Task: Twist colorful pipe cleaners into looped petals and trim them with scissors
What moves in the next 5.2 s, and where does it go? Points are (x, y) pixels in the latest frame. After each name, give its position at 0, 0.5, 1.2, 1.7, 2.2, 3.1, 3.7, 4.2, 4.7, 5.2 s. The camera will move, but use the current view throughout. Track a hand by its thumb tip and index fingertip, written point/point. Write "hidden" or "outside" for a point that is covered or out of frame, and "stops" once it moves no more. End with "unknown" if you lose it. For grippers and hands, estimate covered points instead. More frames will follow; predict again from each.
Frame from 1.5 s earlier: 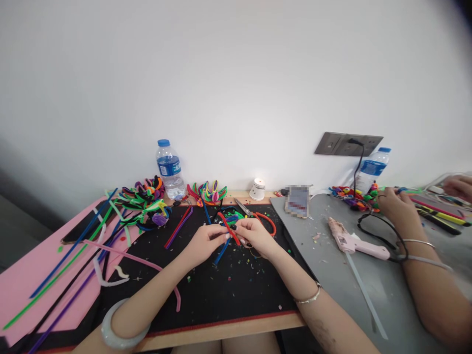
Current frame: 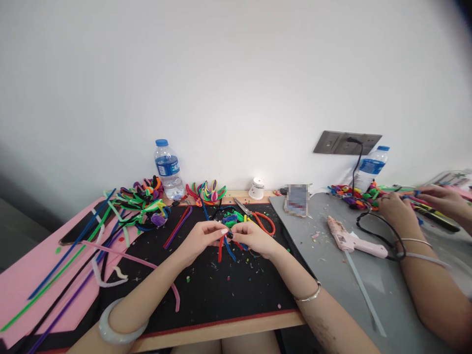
red and blue pipe cleaner bundle: (225, 241) (226, 245) (224, 224) (223, 222) (225, 224) (226, 221) stops
left hand: (226, 230)/(229, 231) (227, 238)/(226, 238) (221, 221)/(216, 229) (221, 223)/(216, 230) (222, 224)/(215, 229) (223, 224)/(216, 230) (221, 223)/(216, 230) (223, 226)/(217, 232) (225, 227)/(218, 234) (222, 222)/(217, 230)
right hand: (230, 236)/(231, 243) (231, 236)/(231, 241) (231, 235)/(232, 233) (232, 230)/(227, 232) (232, 230)/(228, 233) (238, 222)/(242, 230) (240, 221)/(243, 227) (241, 219)/(243, 225) stops

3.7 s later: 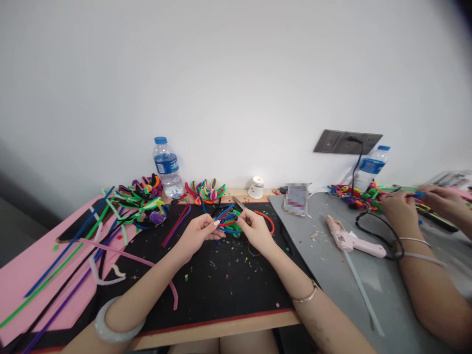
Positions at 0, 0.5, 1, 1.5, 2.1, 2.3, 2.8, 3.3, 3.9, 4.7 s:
red and blue pipe cleaner bundle: (225, 219) (227, 221) (229, 224) (228, 222) (228, 223) (229, 227) (229, 225) (224, 227) (227, 231) (228, 232)
left hand: (221, 222)/(215, 228) (222, 225)/(216, 230) (224, 225)/(217, 232) (221, 220)/(216, 228) (227, 230)/(221, 235) (228, 234)/(222, 239) (224, 227)/(220, 233) (226, 232)/(229, 231) (224, 234)/(221, 248) (226, 236)/(223, 250)
right hand: (239, 220)/(243, 226) (241, 218)/(242, 224) (239, 218)/(243, 223) (240, 215)/(241, 222) (235, 220)/(234, 221) (235, 220)/(234, 224) (238, 215)/(239, 221) (233, 222)/(238, 225) (229, 226)/(234, 229) (231, 230)/(237, 238)

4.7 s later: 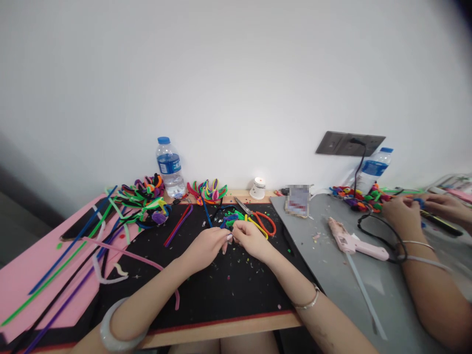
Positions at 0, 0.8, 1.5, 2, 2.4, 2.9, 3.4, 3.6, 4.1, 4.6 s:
red and blue pipe cleaner bundle: (229, 233) (229, 231) (229, 231) (224, 236) (222, 223) (216, 222) (210, 217) stops
scissors with red and yellow handles: (255, 217) (255, 217) (255, 217) (255, 217) (254, 217) (256, 206) (235, 227) stops
left hand: (228, 236)/(225, 251) (229, 235)/(225, 250) (230, 232)/(227, 248) (229, 233)/(226, 244) (225, 222)/(227, 231) (215, 216)/(219, 222) (208, 213)/(211, 220) (209, 214)/(210, 225) (210, 215)/(212, 225) (212, 214)/(214, 224)
right hand: (233, 231)/(238, 239) (233, 229)/(239, 238) (232, 228)/(236, 237) (234, 229)/(237, 239) (257, 227)/(258, 218) (254, 215)/(258, 219) (231, 238)/(241, 229) (230, 239)/(240, 232) (230, 239)/(241, 235) (231, 238)/(243, 236)

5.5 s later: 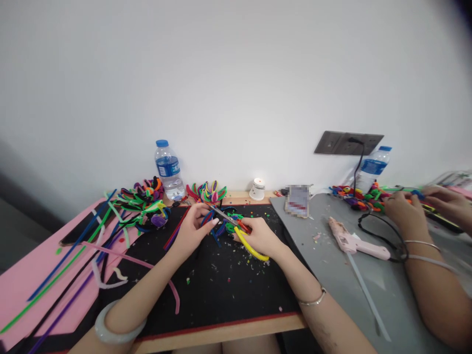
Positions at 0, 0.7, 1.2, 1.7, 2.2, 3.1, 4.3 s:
red and blue pipe cleaner bundle: (209, 217) (210, 222) (210, 217) (209, 227) (205, 242) (212, 219) (212, 221)
scissors with red and yellow handles: (237, 228) (235, 229) (235, 228) (235, 230) (234, 240) (235, 226) (234, 227)
left hand: (215, 219)/(211, 210) (208, 216)/(212, 212) (212, 214)/(211, 220) (209, 223)/(205, 226) (206, 241)/(209, 246) (213, 216)/(214, 218) (211, 216)/(213, 217)
right hand: (234, 237)/(246, 237) (230, 237)/(242, 240) (232, 238)/(244, 237) (233, 241)/(245, 236) (232, 253)/(240, 239) (231, 238)/(241, 228) (230, 239)/(240, 227)

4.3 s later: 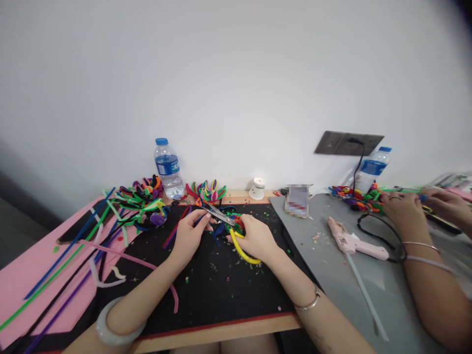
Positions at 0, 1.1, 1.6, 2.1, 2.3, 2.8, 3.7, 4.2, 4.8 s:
red and blue pipe cleaner bundle: (211, 220) (216, 224) (218, 224) (209, 221) (210, 221) (211, 221) (226, 228) (231, 229) (230, 230)
scissors with red and yellow handles: (233, 226) (241, 221) (247, 216) (235, 226) (235, 226) (237, 224) (258, 216) stops
left hand: (211, 215)/(213, 217) (216, 219)/(217, 219) (215, 220)/(218, 219) (207, 216)/(211, 217) (208, 217)/(212, 218) (210, 217)/(212, 215) (223, 224)/(221, 223) (232, 241)/(227, 230) (227, 230)/(228, 235)
right hand: (229, 238)/(240, 226) (244, 226)/(250, 226) (243, 222)/(252, 221) (232, 236)/(244, 226) (231, 236)/(243, 227) (234, 231)/(246, 228) (234, 230)/(232, 232) (237, 222)/(237, 223) (234, 224)/(235, 228)

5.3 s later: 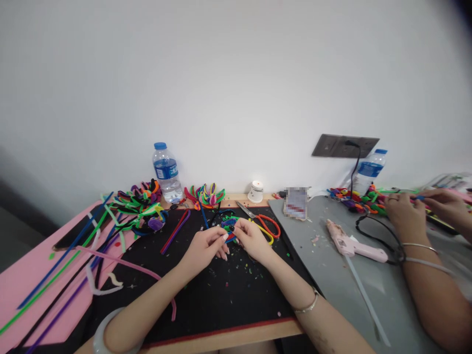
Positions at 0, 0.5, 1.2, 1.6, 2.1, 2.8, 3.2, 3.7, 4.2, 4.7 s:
right hand: (233, 228)/(238, 236) (233, 225)/(235, 232) (235, 226)/(238, 234) (234, 225)/(235, 230) (235, 223)/(238, 231) (233, 227)/(236, 238) (231, 227)/(236, 241) (229, 231)/(233, 243) (228, 234)/(233, 247) (233, 228)/(237, 237)

